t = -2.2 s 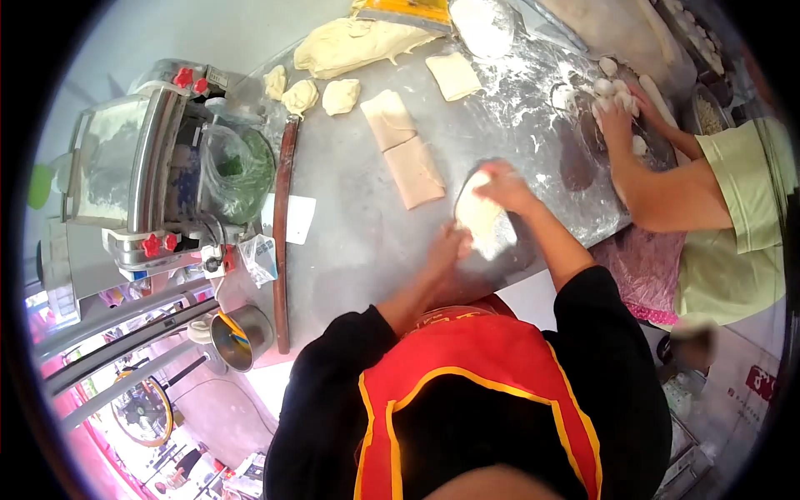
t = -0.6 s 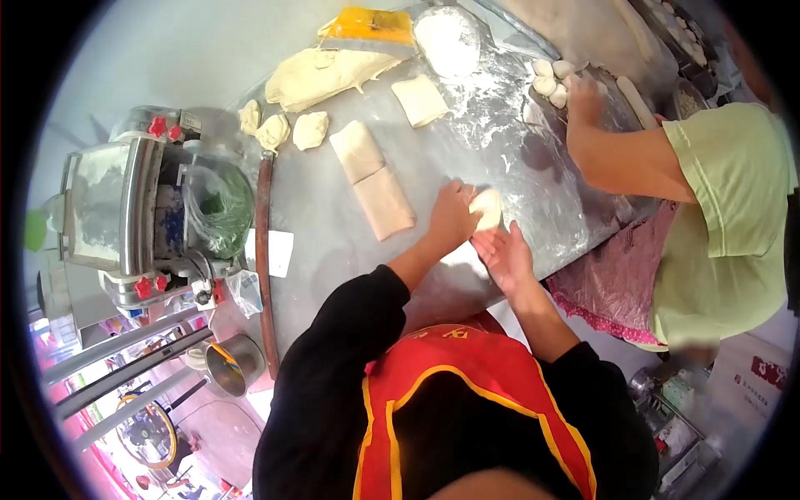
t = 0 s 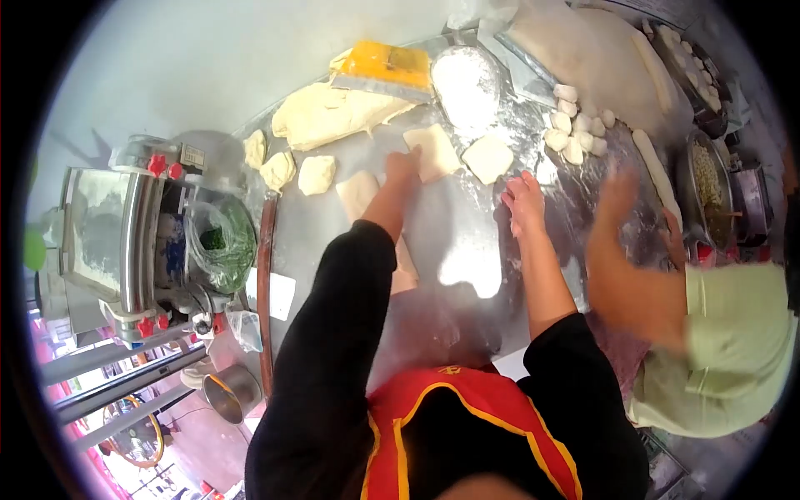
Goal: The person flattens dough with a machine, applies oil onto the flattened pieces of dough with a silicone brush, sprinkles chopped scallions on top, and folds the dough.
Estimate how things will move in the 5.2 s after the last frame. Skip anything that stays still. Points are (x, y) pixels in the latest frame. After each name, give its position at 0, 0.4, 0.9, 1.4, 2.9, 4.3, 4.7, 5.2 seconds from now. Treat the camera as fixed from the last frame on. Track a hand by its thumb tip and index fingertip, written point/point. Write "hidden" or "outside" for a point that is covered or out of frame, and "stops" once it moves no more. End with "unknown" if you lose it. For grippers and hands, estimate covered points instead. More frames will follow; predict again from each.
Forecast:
small thick squarish dough piece: (488, 159) (482, 156) (395, 145) stops
flat pale dough piece: (432, 152) (429, 145) (397, 193) (463, 266) (463, 296) (476, 293) (476, 308) (478, 297)
left hand: (425, 150)/(414, 155) (430, 145)/(421, 140) (383, 187)/(399, 177) (456, 267)/(438, 244) (459, 308)/(460, 285) (469, 275)/(463, 271) (467, 323)/(471, 303) (464, 292)/(460, 280)
right hand: (511, 180)/(521, 174) (489, 161)/(499, 149) (496, 182)/(509, 164) (473, 274)/(482, 264) (467, 311)/(472, 287) (482, 278)/(489, 270) (480, 327)/(485, 310) (506, 322)/(492, 319)

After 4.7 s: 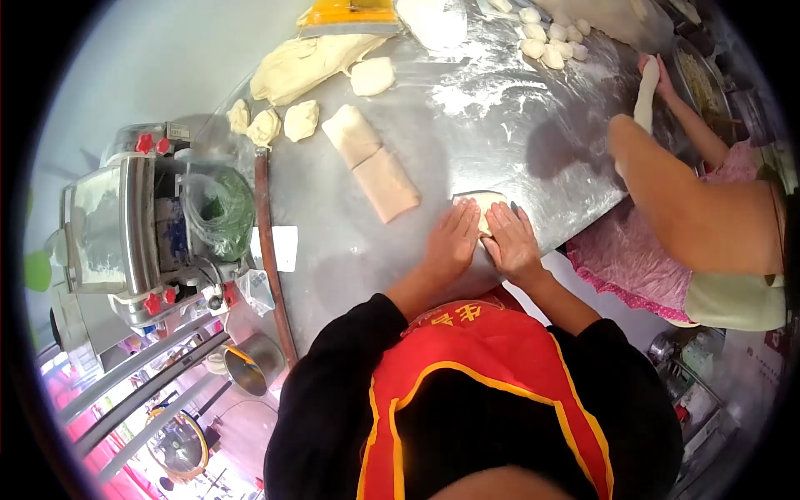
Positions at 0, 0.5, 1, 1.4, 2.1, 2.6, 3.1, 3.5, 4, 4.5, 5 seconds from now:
flat pale dough piece: (482, 214) (484, 207) (473, 181) (476, 179) (464, 182) (465, 199) (456, 188) (411, 94) stops
flat pale dough piece: (385, 185) (385, 185) (385, 185) (385, 185) (385, 185) (385, 185) (385, 185) (385, 185) (379, 183) (372, 208) (448, 176)
left hand: (476, 230)/(476, 208) (469, 203)/(463, 192) (480, 194)/(475, 166) (487, 187)/(479, 156) (454, 198)/(442, 178) (463, 200)/(453, 192) (390, 230)/(382, 212) (358, 210)/(350, 204) (388, 185)/(374, 176) (366, 204)/(370, 194) (442, 175)/(425, 147)
right hand: (490, 233)/(492, 212) (518, 227)/(504, 229) (544, 192)/(516, 196) (514, 162)/(490, 180) (479, 166)/(479, 154) (465, 195)/(475, 179) (448, 210)/(438, 178) (392, 126)/(389, 103) (408, 175)/(404, 168) (443, 195)/(435, 162) (460, 165)/(463, 146)

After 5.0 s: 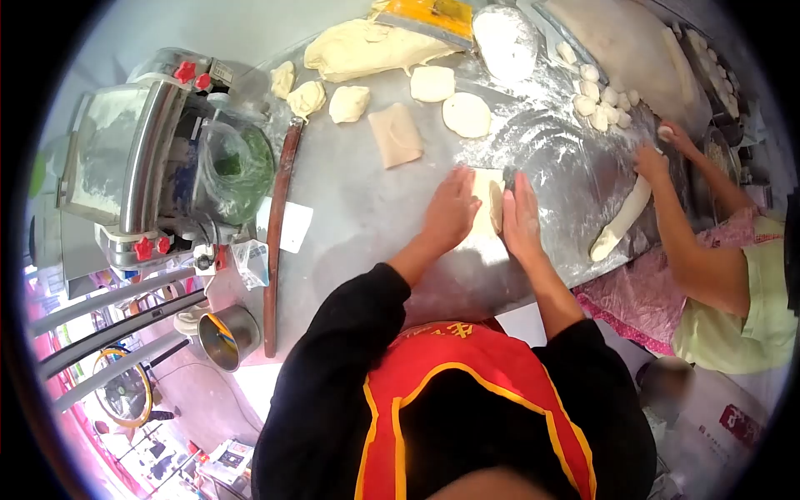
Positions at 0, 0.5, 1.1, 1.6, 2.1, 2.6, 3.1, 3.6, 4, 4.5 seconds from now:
flat pale dough piece: (484, 204) (481, 197) (483, 200) (484, 200) (454, 230) (488, 204) (489, 213) (492, 213) (455, 203) (460, 200)
left hand: (477, 201)/(469, 170) (477, 222)/(479, 190) (478, 176)/(474, 173) (477, 214)/(480, 196) (440, 250)/(444, 250) (469, 185)/(467, 189) (484, 235)/(486, 209) (478, 199)/(477, 188) (452, 223)/(458, 201) (469, 204)/(469, 176)
right hand: (500, 197)/(506, 181) (469, 227)/(487, 193) (497, 182)/(500, 170) (488, 207)/(491, 192) (437, 208)/(434, 196) (499, 182)/(504, 179) (493, 235)/(497, 215) (520, 231)/(503, 231) (518, 228)/(493, 230) (504, 193)/(477, 203)

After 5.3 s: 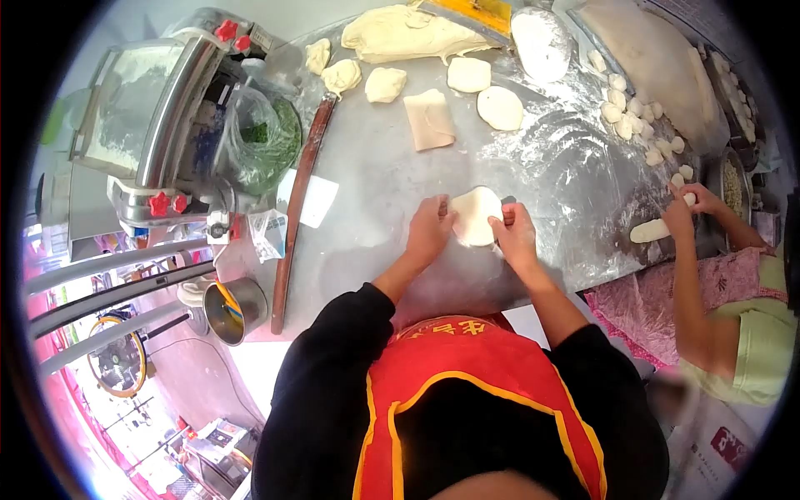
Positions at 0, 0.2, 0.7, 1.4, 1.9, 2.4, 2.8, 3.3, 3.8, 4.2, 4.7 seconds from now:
flat pale dough piece: (476, 216) (471, 216) (430, 212) (351, 158) stops
flat pale dough piece: (430, 120) (430, 120) (430, 120) (434, 123) (504, 113) (510, 162) (489, 183) (460, 212) (457, 216) (438, 248) (465, 215)
left hand: (456, 213)/(445, 195) (470, 211)/(460, 203) (411, 203)/(403, 195) (410, 170)/(399, 153) (486, 127)/(483, 123) (470, 163)/(462, 150) (460, 208)/(460, 177) (450, 187)/(442, 172) (451, 232)/(454, 212) (430, 255)/(437, 259) (448, 201)/(444, 199)
right hand: (493, 213)/(502, 201) (476, 205)/(484, 191) (449, 190)/(463, 172) (445, 126)/(452, 124) (508, 117)/(512, 105) (519, 159)/(525, 141) (454, 206)/(462, 178) (470, 186)/(474, 178) (467, 223)/(466, 206) (415, 232)/(411, 224) (482, 203)/(487, 198)

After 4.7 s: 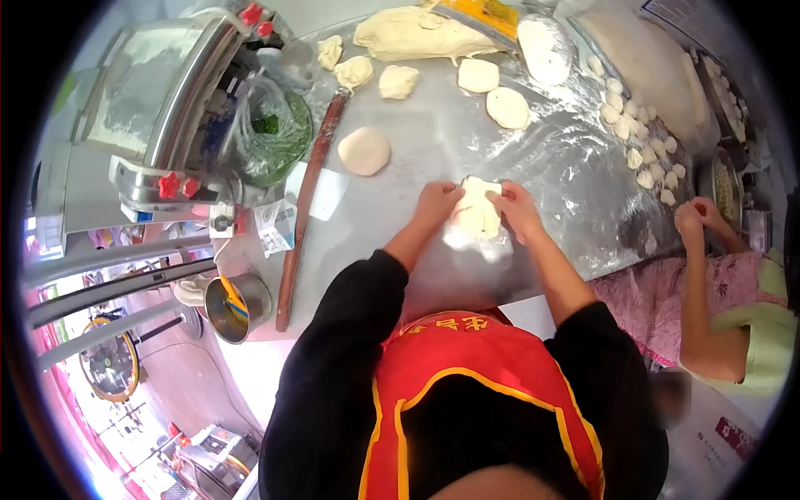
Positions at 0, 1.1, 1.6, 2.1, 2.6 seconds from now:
flat pale dough piece: (476, 207) (476, 208) (462, 182) (460, 187) (464, 209)
left hand: (460, 194)/(455, 193) (466, 197)/(464, 184) (470, 191)/(461, 161) (476, 191)/(462, 159) (432, 217)/(421, 201)
right hand: (493, 196)/(496, 192) (507, 220)/(489, 219) (510, 165)/(491, 176) (470, 141)/(466, 159) (481, 211)/(490, 203)

